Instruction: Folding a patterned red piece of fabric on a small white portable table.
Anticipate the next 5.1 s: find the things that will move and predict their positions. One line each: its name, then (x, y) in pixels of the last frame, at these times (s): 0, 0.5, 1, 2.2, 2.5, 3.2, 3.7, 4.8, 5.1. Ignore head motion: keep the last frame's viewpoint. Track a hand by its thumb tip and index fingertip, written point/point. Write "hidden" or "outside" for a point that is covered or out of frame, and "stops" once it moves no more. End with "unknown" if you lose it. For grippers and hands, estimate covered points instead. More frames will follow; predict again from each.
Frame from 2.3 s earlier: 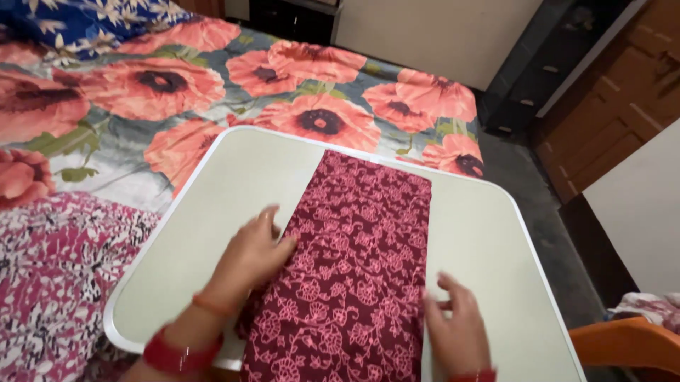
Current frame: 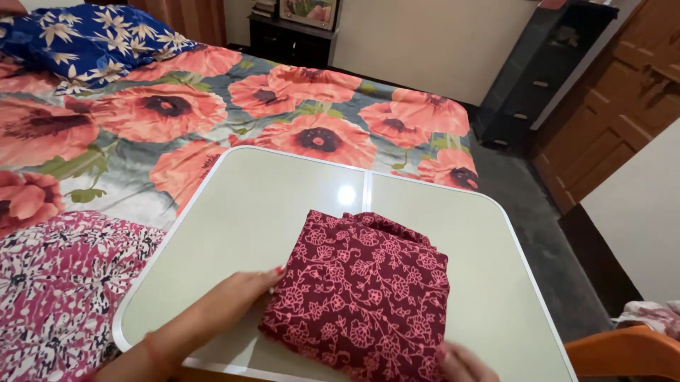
maroon floral-patterned fabric: (361, 292) (362, 290) (368, 289) (360, 282) (362, 283) (358, 292) (356, 289) (344, 299) (339, 302)
left hand: (278, 274)/(293, 293) (267, 353)/(284, 325) (307, 285)/(318, 278) (378, 252)/(372, 219) (379, 251)/(357, 212) (357, 237)/(336, 208) (369, 238)/(359, 192) (347, 257)/(331, 221) (341, 256)/(323, 219)

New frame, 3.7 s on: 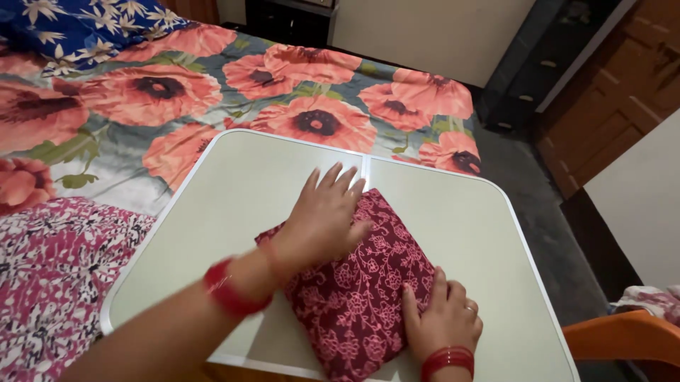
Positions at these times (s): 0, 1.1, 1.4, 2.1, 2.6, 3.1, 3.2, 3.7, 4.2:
maroon floral-patterned fabric: (356, 278) (343, 289) (338, 291) (364, 271) (370, 260) (367, 258) (367, 259) (359, 267) (351, 262)
left hand: (369, 227)/(359, 179) (346, 246)/(330, 209) (340, 244)/(322, 207) (363, 229)/(345, 195) (364, 217)/(350, 186) (381, 279)/(362, 229) (375, 274)/(362, 224) (346, 234)/(353, 200) (370, 235)/(353, 202)
right hand: (408, 289)/(441, 270) (370, 256)/(393, 231) (370, 257)/(397, 233) (376, 242)/(395, 218) (396, 237)/(417, 215) (396, 239)/(420, 218) (397, 248)/(422, 225) (361, 341)/(394, 295) (374, 231)/(386, 210)

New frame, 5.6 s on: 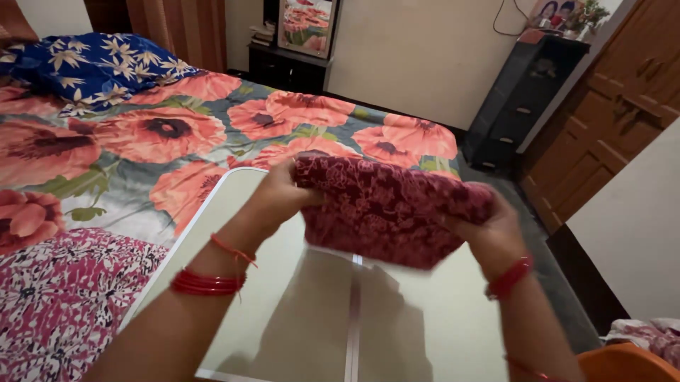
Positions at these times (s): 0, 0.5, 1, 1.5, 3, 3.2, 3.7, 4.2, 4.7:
maroon floral-patterned fabric: (385, 208) (362, 266) (362, 266) (362, 266) (367, 275) stops
left hand: (324, 197)/(331, 177) (287, 270)/(303, 260) (372, 250)/(376, 231) (371, 241)/(356, 212) (358, 236)/(345, 207) (358, 236)/(345, 208) (358, 240)/(343, 212) (397, 233)/(398, 228) (387, 198)/(384, 197)
right hand: (444, 223)/(453, 192) (442, 327)/(430, 305) (371, 244)/(379, 223) (380, 250)/(395, 234) (418, 230)/(419, 235) (417, 232)/(415, 239) (363, 250)/(380, 225) (375, 248)/(403, 219) (371, 252)/(403, 228)

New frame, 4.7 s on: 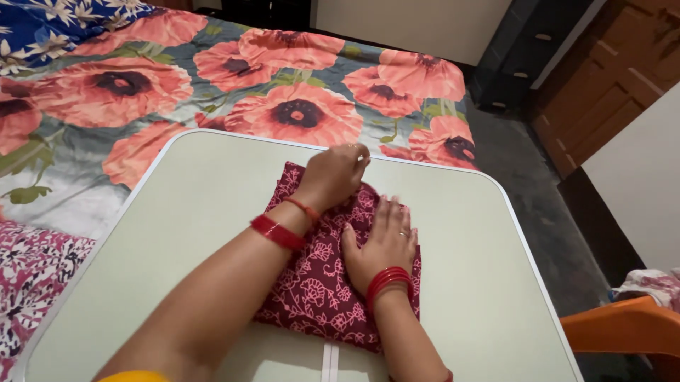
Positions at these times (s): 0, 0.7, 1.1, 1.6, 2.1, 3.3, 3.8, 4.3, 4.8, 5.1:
maroon floral-patterned fabric: (340, 256) (340, 256) (340, 256) (340, 256) (340, 256) (340, 256) (340, 256) (338, 244) (334, 251) (307, 242)
left hand: (366, 160)/(363, 158) (358, 219)/(350, 187) (327, 205)/(308, 173) (364, 226)/(341, 174) (348, 226)/(306, 185) (275, 172)/(266, 154) (283, 177)/(271, 165) (300, 213)/(304, 204) (290, 238)/(294, 217) (256, 239)/(257, 221)
right hand: (349, 229)/(389, 196) (355, 236)/(377, 199) (361, 227)/(389, 196) (364, 228)/(389, 198) (366, 224)/(401, 203) (279, 323)/(296, 259) (301, 330)/(305, 255) (301, 315)/(298, 267) (295, 341)/(297, 287) (294, 333)/(306, 270)

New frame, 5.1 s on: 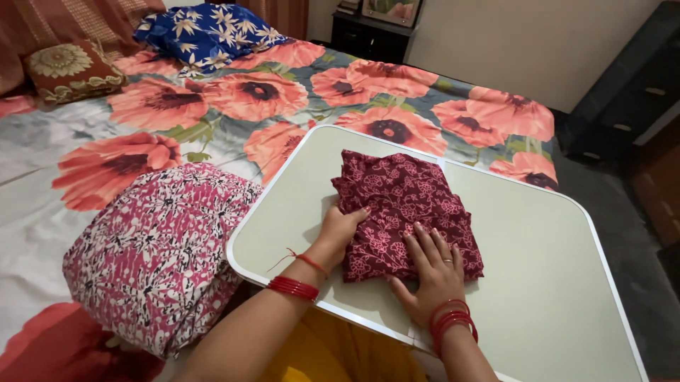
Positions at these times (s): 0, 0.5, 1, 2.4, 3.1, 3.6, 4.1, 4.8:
maroon floral-patterned fabric: (406, 218) (388, 240) (390, 244) (465, 245) stops
left hand: (368, 209)/(368, 198) (359, 267)/(355, 270) (413, 263)/(412, 222) (434, 197)/(429, 183) (449, 205)/(444, 202) (452, 174)/(448, 176) (454, 192)/(447, 196) (435, 156)/(426, 157)
right hand: (391, 279)/(409, 232) (417, 261)/(429, 233) (410, 271)/(427, 235) (425, 239)/(464, 201) (427, 242)/(458, 203) (430, 238)/(461, 204) stops

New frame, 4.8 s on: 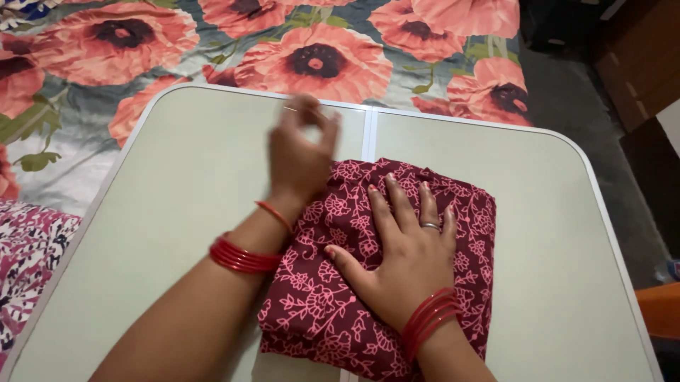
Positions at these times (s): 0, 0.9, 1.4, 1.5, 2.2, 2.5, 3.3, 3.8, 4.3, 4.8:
left hand: (331, 111)/(322, 113) (258, 90)/(257, 92) (378, 165)/(373, 162) (376, 165)/(370, 163) (383, 154)/(380, 150) (384, 170)/(384, 168) (380, 122)/(375, 118) (389, 156)/(391, 159) (394, 168)/(390, 171) (401, 161)/(400, 157)
right hand: (332, 251)/(380, 191) (334, 251)/(378, 190) (334, 247)/(376, 191) (334, 247)/(376, 191) (336, 246)/(377, 191) (334, 247)/(376, 194) (335, 245)/(366, 200) stops

